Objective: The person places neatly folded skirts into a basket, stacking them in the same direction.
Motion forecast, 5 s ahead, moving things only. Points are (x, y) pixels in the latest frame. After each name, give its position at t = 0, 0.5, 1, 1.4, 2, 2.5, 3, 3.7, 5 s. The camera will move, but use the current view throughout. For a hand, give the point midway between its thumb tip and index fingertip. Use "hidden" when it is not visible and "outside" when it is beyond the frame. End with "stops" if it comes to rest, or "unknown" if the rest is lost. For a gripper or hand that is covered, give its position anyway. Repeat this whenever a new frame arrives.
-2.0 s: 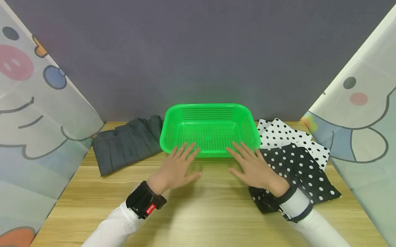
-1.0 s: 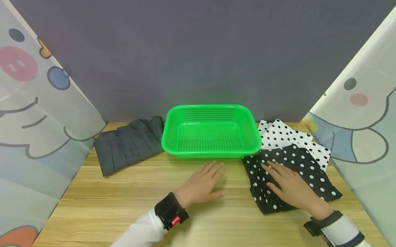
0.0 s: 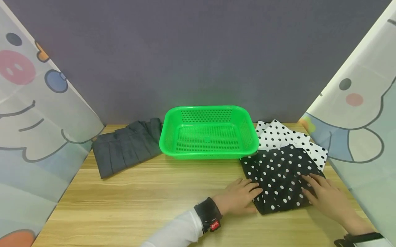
black skirt with white polka dots: (287, 178) (282, 183) (271, 190) (260, 191) (242, 191) (230, 191) (217, 191) (208, 190) (209, 190)
left hand: (263, 205) (256, 210) (244, 211) (231, 212) (214, 203) (202, 203) (189, 202) (179, 201) (180, 186)
right hand: (307, 189) (302, 200) (295, 201) (291, 201) (273, 202) (260, 202) (246, 202) (235, 202) (235, 182)

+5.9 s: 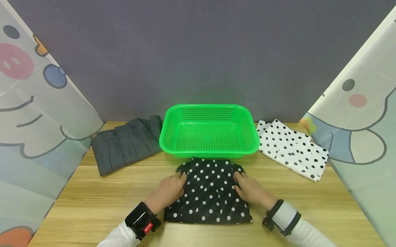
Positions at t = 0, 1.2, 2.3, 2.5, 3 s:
black skirt with white polka dots: (209, 191) (216, 182) (218, 137) (217, 132) (215, 120)
left hand: (181, 187) (179, 183) (182, 136) (181, 131) (182, 118)
right hand: (235, 188) (248, 177) (251, 131) (249, 125) (245, 114)

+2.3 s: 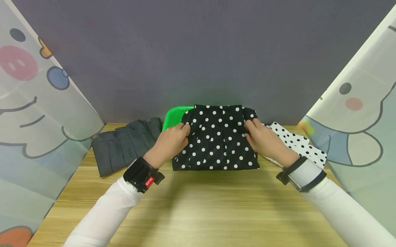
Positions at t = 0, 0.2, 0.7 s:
black skirt with white polka dots: (217, 138) (216, 133) (214, 121)
left hand: (181, 137) (181, 132) (181, 119)
right hand: (249, 132) (247, 126) (243, 116)

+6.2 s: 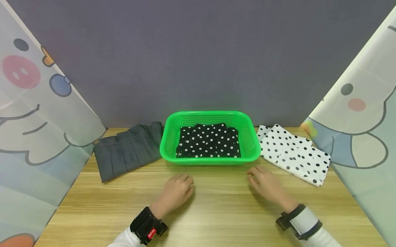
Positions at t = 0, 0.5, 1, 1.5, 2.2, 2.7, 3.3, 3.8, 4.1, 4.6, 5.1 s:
white skirt with black polka dots: (293, 154) (293, 154) (293, 154) (293, 154) (295, 161) (297, 164) (297, 169) (298, 179) (297, 186) (293, 194) (283, 196)
left hand: (191, 190) (190, 191) (192, 191) (194, 195) (193, 195) (192, 194) (193, 194) (192, 195) (194, 195) (196, 195) (203, 198)
right hand: (251, 178) (266, 157) (270, 151) (273, 153) (281, 159) (281, 165) (282, 174) (284, 186) (283, 195) (282, 202) (273, 206)

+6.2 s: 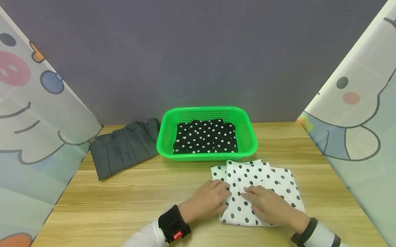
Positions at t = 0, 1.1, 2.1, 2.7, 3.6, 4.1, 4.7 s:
white skirt with black polka dots: (257, 195) (233, 194) (213, 195) (207, 196) stops
left hand: (230, 203) (202, 205) (181, 202) (175, 203) (172, 192) (175, 194) (176, 195)
right hand: (248, 205) (253, 195) (235, 196) (228, 194) (242, 189) (236, 189) (234, 194)

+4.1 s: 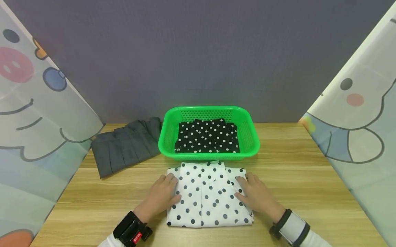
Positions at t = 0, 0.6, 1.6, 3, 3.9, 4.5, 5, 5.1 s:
white skirt with black polka dots: (209, 196) (209, 196) (211, 201) (216, 180) (213, 153) (212, 141) (213, 131) (214, 132)
left hand: (176, 193) (177, 194) (175, 200) (177, 181) (178, 151) (178, 138) (180, 128) (180, 127)
right hand: (237, 190) (236, 194) (244, 196) (250, 174) (247, 150) (244, 136) (245, 126) (245, 126)

